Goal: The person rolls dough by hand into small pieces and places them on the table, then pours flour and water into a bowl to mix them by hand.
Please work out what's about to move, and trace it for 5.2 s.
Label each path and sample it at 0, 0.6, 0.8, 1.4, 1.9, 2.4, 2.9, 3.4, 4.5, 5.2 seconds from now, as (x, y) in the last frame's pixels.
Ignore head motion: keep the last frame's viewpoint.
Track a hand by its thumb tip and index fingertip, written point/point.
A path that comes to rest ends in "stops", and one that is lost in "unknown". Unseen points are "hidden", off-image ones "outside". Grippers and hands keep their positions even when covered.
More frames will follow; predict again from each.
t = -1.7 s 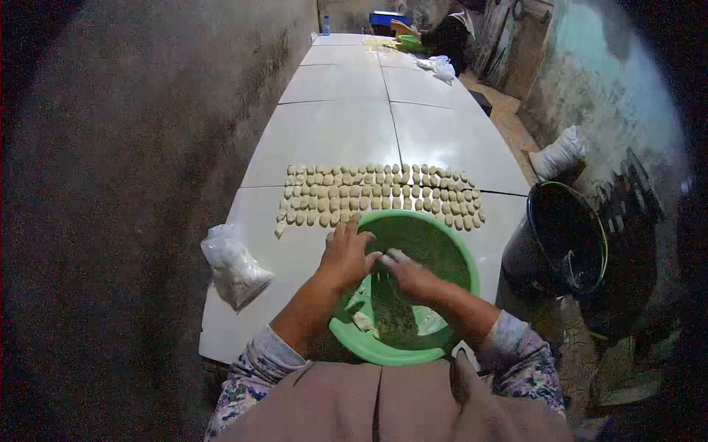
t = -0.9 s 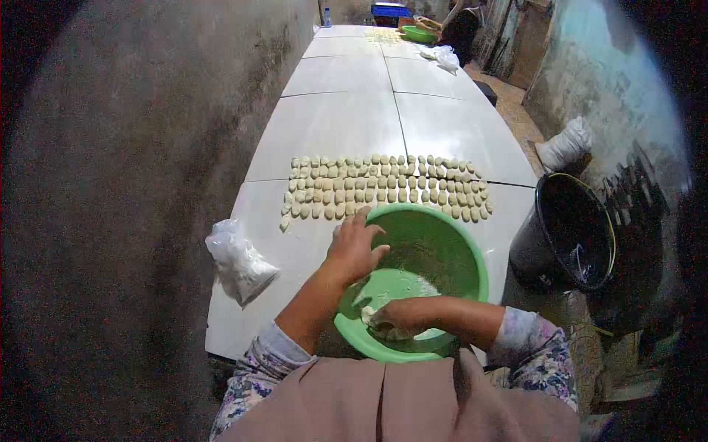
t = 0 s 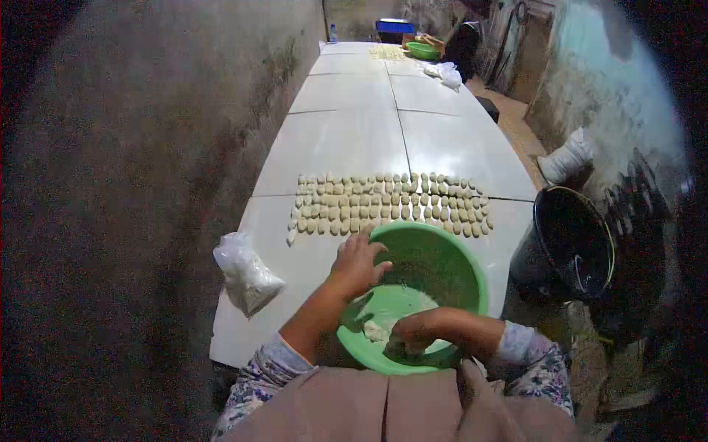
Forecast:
small hand-rolled dough piece: hidden (410, 263) (411, 273) (407, 269) (403, 276) (399, 270) (401, 274) hidden hidden (397, 266)
left hand: (387, 264)/(382, 247) (399, 256)/(399, 243) (399, 269)/(399, 255) (397, 276)/(407, 261) (401, 278)/(408, 262) (390, 273)/(394, 266) (406, 272)/(402, 274) (382, 254)/(372, 279) (356, 231)/(403, 253) (399, 272)/(401, 241)
right hand: (397, 355)/(403, 351) (414, 280)/(403, 267) (409, 275)/(407, 268) (417, 248)/(411, 230) (404, 269)/(406, 249) (404, 267)/(405, 262) (406, 273)/(407, 273) (416, 288)/(405, 284) (391, 291)/(380, 270) (403, 264)/(393, 263)

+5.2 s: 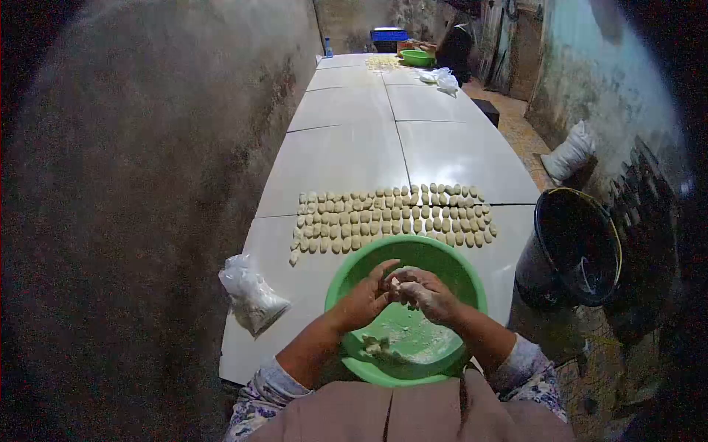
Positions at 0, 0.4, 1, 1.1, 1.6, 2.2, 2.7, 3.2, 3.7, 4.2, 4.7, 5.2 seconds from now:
small hand-rolled dough piece: (395, 284) (401, 288) (401, 285) (402, 288) (390, 282) (395, 287) (382, 280) (395, 290) (392, 290) (393, 295) (394, 300) (390, 293)
left hand: (398, 290)/(398, 259) (401, 298)/(401, 267) (399, 291)/(393, 280) (401, 290)/(394, 276) (393, 282)/(392, 272) (400, 285)/(408, 258) (385, 276)/(389, 281) (400, 291)/(406, 293) (395, 288)/(393, 301) (391, 288)/(401, 293) (393, 294)/(388, 309) (388, 278)/(382, 297)
right hand: (401, 282)/(391, 281) (398, 285)/(396, 287) (401, 277)/(397, 282) (401, 280)/(396, 283) (409, 267)/(403, 277) (396, 292)/(394, 281) (400, 290)/(397, 278) (404, 289)/(399, 282) (411, 284)/(407, 267) (397, 293)/(393, 281) (416, 291)/(415, 284) (414, 300)/(414, 293)

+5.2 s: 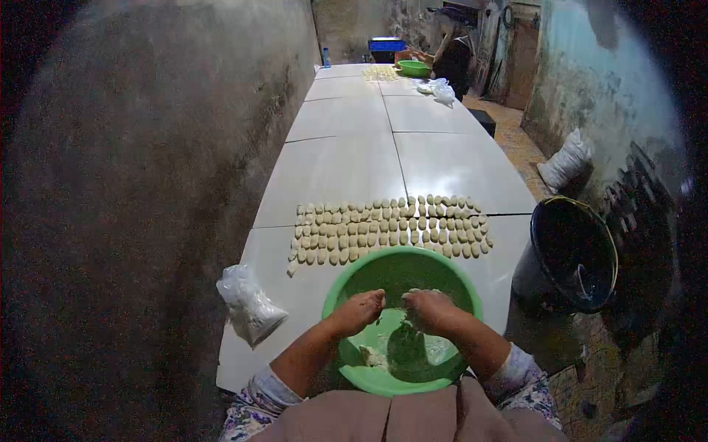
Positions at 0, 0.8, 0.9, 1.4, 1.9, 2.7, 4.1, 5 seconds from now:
small hand-rolled dough piece: (387, 304) (380, 293) (383, 297) (383, 294) (402, 294) (395, 309) (398, 302) (392, 297)
left hand: (385, 289)/(379, 308) (362, 268)/(394, 295) (368, 271)/(396, 299) (387, 297)/(384, 302) (399, 307)/(391, 300) (385, 291)/(387, 315) (391, 297)/(395, 313) (392, 299)/(393, 313)
right hand: (411, 310)/(411, 303) (402, 300)/(389, 283) (401, 300)/(386, 286) (402, 292)/(405, 279) (400, 288)/(396, 292) (394, 304)/(399, 295) (395, 300)/(396, 297) (395, 294)/(394, 304)

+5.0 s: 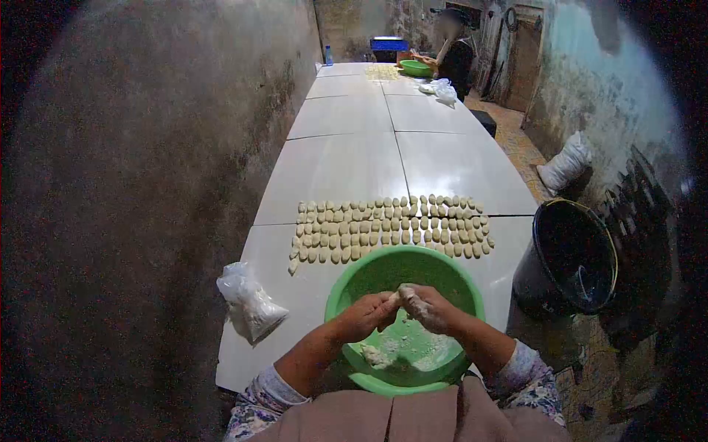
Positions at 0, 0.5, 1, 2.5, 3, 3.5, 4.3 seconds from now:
right hand: (400, 293)/(397, 303) (409, 276)/(407, 294) (406, 280)/(397, 301) (402, 287)/(400, 298) (397, 310)/(392, 288) (397, 306)/(395, 291) (404, 297)/(405, 290)

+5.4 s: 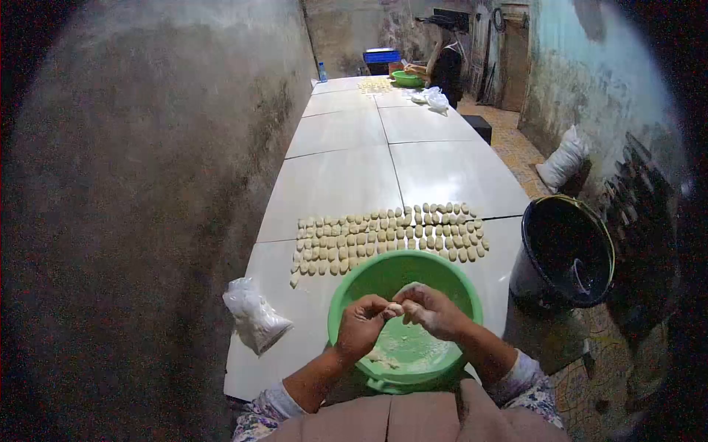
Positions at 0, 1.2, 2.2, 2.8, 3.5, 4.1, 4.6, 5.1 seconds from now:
small hand-rolled dough piece: (395, 308) hidden (404, 318) (412, 321) (401, 333) stops
left hand: (395, 307)/(395, 308) (413, 314)/(407, 283) (358, 299)/(408, 290) (398, 310)/(412, 309) (398, 325)/(407, 335) (402, 328)/(408, 338) (402, 337)/(402, 341) (402, 330)/(402, 343)
right hand: (400, 303)/(398, 300) (401, 310)/(392, 263) (398, 274)/(400, 255) (413, 322)/(416, 310) (405, 340)/(401, 315) (405, 340)/(401, 316) (405, 321)/(403, 329) (402, 317)/(399, 337)

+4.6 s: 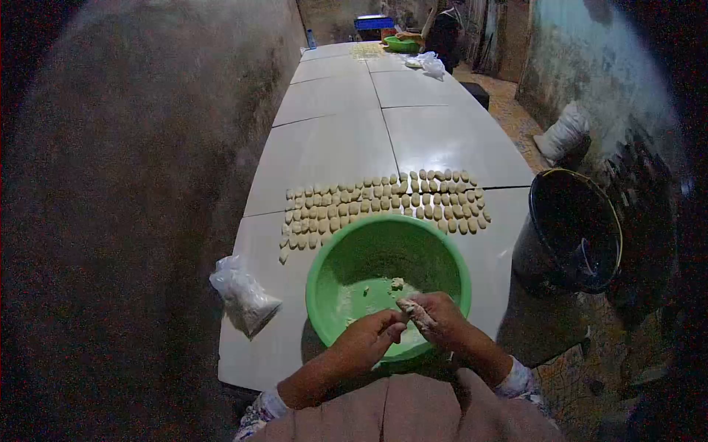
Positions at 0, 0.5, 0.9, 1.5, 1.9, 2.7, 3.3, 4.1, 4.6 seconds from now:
small hand-rolled dough piece: (403, 309) (398, 313) (400, 316) (401, 307) (397, 306) (392, 313) (308, 272) (282, 248) (294, 243)
left hand: (400, 322)/(400, 324) (401, 314)/(400, 328) (403, 313)/(403, 331) (401, 309)/(403, 324) (394, 304)/(395, 322) (393, 309)/(392, 324) (320, 274)/(310, 277) (282, 243)/(279, 241) (307, 236)/(297, 231)
right hand: (403, 304)/(401, 312) (400, 300)/(397, 321) (405, 292)/(399, 320) (402, 299)/(401, 316) (405, 293)/(401, 307) (403, 302)/(397, 321) (406, 336)/(409, 322) (412, 339)/(409, 321) (429, 309)/(428, 298)

